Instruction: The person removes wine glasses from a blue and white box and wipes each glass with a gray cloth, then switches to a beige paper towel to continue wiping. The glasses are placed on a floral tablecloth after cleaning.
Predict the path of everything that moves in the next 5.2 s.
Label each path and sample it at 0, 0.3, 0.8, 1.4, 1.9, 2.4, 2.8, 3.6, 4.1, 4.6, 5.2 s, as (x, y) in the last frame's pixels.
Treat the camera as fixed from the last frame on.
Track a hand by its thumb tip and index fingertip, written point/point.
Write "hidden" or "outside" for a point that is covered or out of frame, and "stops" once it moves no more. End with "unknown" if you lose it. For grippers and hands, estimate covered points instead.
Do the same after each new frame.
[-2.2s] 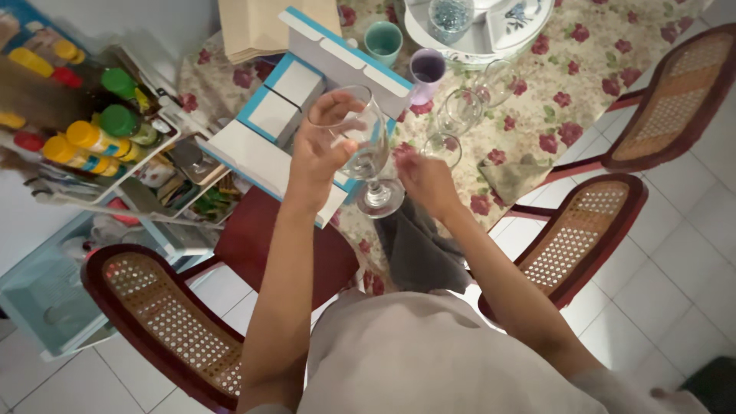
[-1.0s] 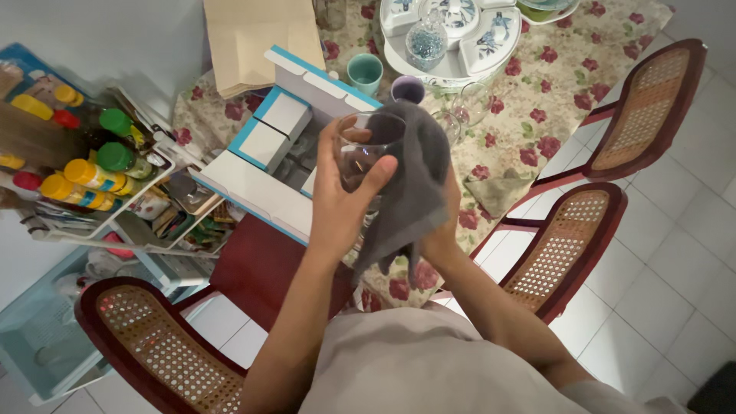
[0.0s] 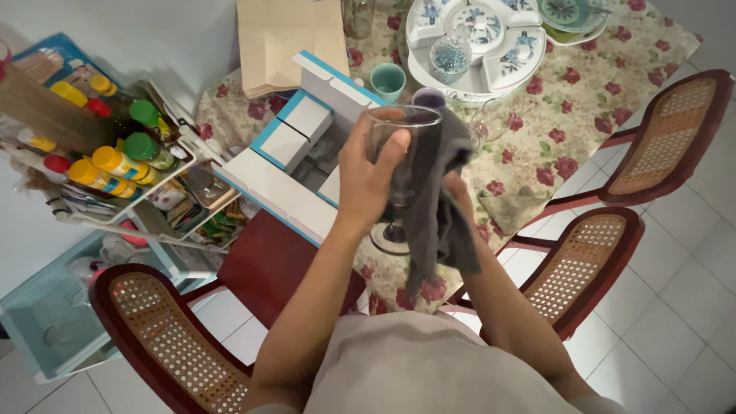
clear wine glass: (400, 170) (405, 147) (411, 186) (401, 158) (377, 130) (391, 169) (404, 169) (438, 212) (538, 181) (519, 155) (502, 151)
gray cloth: (439, 195) (431, 177) (458, 195) (428, 211) (418, 181) (437, 202) (435, 219) (440, 273) (451, 287) (430, 268) (405, 260)
left hand: (410, 137)/(399, 116) (435, 149)/(377, 111) (420, 153)/(414, 126) (413, 159)/(405, 106) (404, 137)/(356, 85) (419, 189)/(372, 121) (432, 197)/(391, 119) (460, 233)/(434, 170) (426, 275)/(436, 261) (408, 219)/(401, 212) (333, 190)/(328, 175)
right hand: (442, 166)/(413, 160) (397, 208)/(416, 156) (429, 184)/(430, 155) (422, 214)/(417, 163) (397, 205)/(407, 171) (434, 182)/(414, 180) (429, 205)/(436, 172) (439, 268)/(446, 196) (514, 199)/(553, 164) (495, 164)/(528, 140) (490, 175)/(512, 157)

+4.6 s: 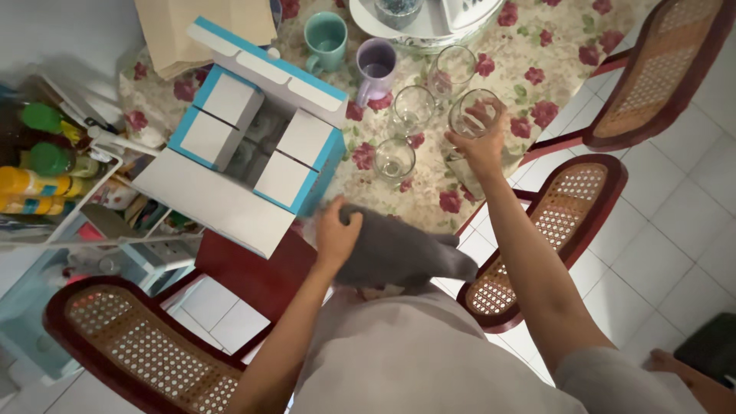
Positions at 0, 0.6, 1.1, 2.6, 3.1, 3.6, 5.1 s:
clear wine glass: (474, 122) (457, 119) stops
gray cloth: (397, 251) (354, 243) stops
blue and white box: (255, 140) (255, 140) (248, 145) (246, 155) (244, 156) (245, 154) (239, 163)
left hand: (357, 215)/(349, 207) (241, 221)/(230, 206) (179, 195)/(150, 177) (243, 156)/(197, 138) (208, 140)/(185, 128) (221, 130)/(180, 124) (150, 138)/(177, 142)
right hand: (448, 137)/(483, 103) (443, 150)/(467, 125) (289, 137)/(286, 113) (269, 174)/(250, 140) (267, 178)/(251, 157) (268, 180)/(255, 160) (277, 237)/(303, 160)

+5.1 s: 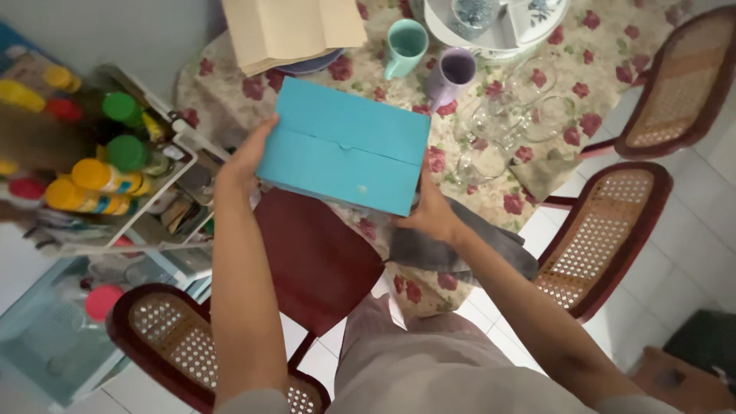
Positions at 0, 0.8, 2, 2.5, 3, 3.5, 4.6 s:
blue and white box: (343, 147) (261, 252) (269, 244) stops
stack of beige paper towels: (286, 18) (286, 18) (286, 18) outside outside (337, 148) (337, 154)
left hand: (277, 112)/(280, 121) (207, 303)/(224, 292) (250, 150)/(245, 147) (266, 32)/(263, 34) (265, 9)/outside (293, 175)/(293, 166) (329, 201)/(308, 196)
right hand: (393, 221)/(426, 147) (295, 237)/(277, 202) (310, 183)/(309, 193) (362, 98)/(356, 98) (410, 27)/(367, 29) (391, 135)/(397, 115) (390, 197)/(386, 188)

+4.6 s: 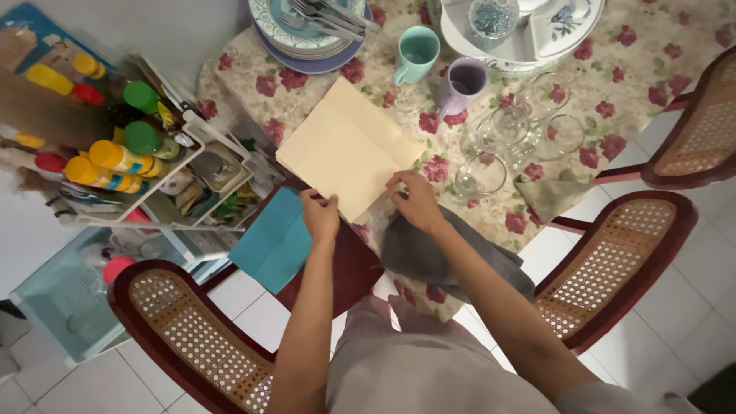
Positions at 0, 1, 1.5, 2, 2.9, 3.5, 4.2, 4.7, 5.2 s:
clear wine glass: (480, 177) (480, 177) (503, 176) (511, 177) (527, 220) (535, 203) (545, 225) (534, 204) (523, 223)
stack of beige paper towels: (347, 149) (462, 170) stops
single beige paper towel: hidden (664, 161) (624, 161) (571, 185) (602, 183) (600, 184) (602, 173) (569, 219) (529, 235)
left hand: (336, 195)/(316, 189) (487, 203)/(471, 150) (525, 205)/(504, 160) (509, 209)/(504, 151) (564, 244)/(541, 197) (548, 210)/(534, 190) (553, 219)/(549, 200) (549, 232)/(522, 184) (548, 257)/(531, 203)
right hand: (395, 195)/(392, 186) outside/(725, 195) (569, 224)/(574, 204) (555, 174)/(544, 175) (630, 154)/(593, 165) (635, 143)/(600, 161) (704, 140)/(659, 136) (580, 229)/(579, 213) (552, 256)/(525, 240)

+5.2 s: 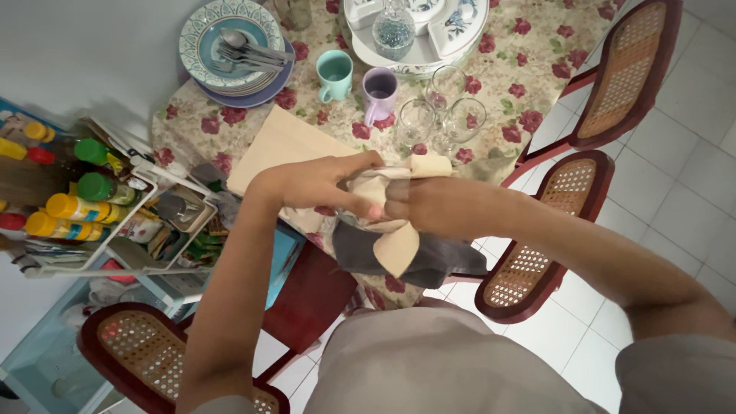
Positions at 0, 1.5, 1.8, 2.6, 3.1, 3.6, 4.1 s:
clear wine glass: (377, 195) (332, 155) (354, 142) (426, 159) (606, 152) (616, 93) outside
single beige paper towel: (397, 207) (450, 126) (396, 131) (477, 207) (643, 249) (722, 157) (640, 21)
left hand: (377, 215)/(383, 178) (333, 146)/(348, 127) (346, 140)/(351, 124) (434, 168)/(423, 137) (659, 177)/(609, 127) (682, 103)/(622, 73) outside
right hand: (420, 221)/(395, 212) (449, 141)/(442, 109) (377, 178)/(383, 145) (484, 222)/(491, 204) (663, 210)/(637, 200) (699, 126)/(694, 119) (602, 2)/outside

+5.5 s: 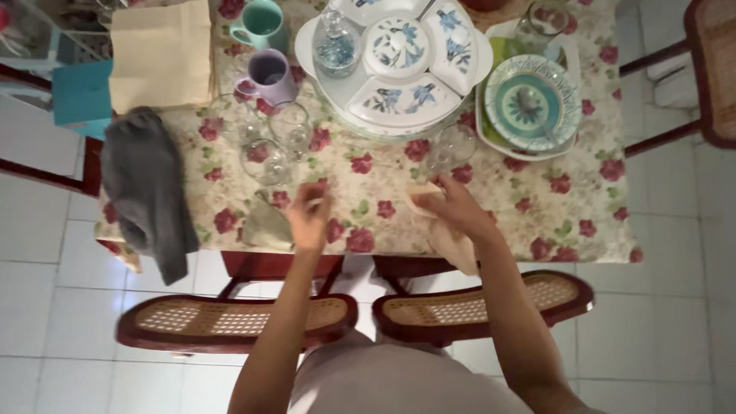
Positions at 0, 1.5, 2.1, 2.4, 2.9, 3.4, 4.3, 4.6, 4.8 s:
clear wine glass: (267, 162) (280, 234) (286, 266) (287, 281) (282, 271) (270, 299) (245, 273) (254, 269) (256, 279)
single beige paper towel: (446, 230) (346, 223) (340, 195) (323, 212) (312, 194) (342, 205) (259, 273) (295, 260) (289, 282)
left hand: (329, 194)/(324, 187) (298, 264)/(267, 204) (310, 305)/(274, 218) (301, 303)/(295, 222) (301, 292)/(279, 222) (244, 303)/(310, 272) (229, 320)/(263, 222) (236, 315)/(267, 222) (227, 323)/(272, 230)
right hand: (418, 198)/(424, 181) (363, 234)/(351, 213) (347, 204)/(350, 207) (323, 212)/(317, 208) (316, 196)/(325, 223) (375, 198)/(368, 169) (289, 304)/(268, 285) (289, 270)/(277, 253) (287, 294)/(259, 270)

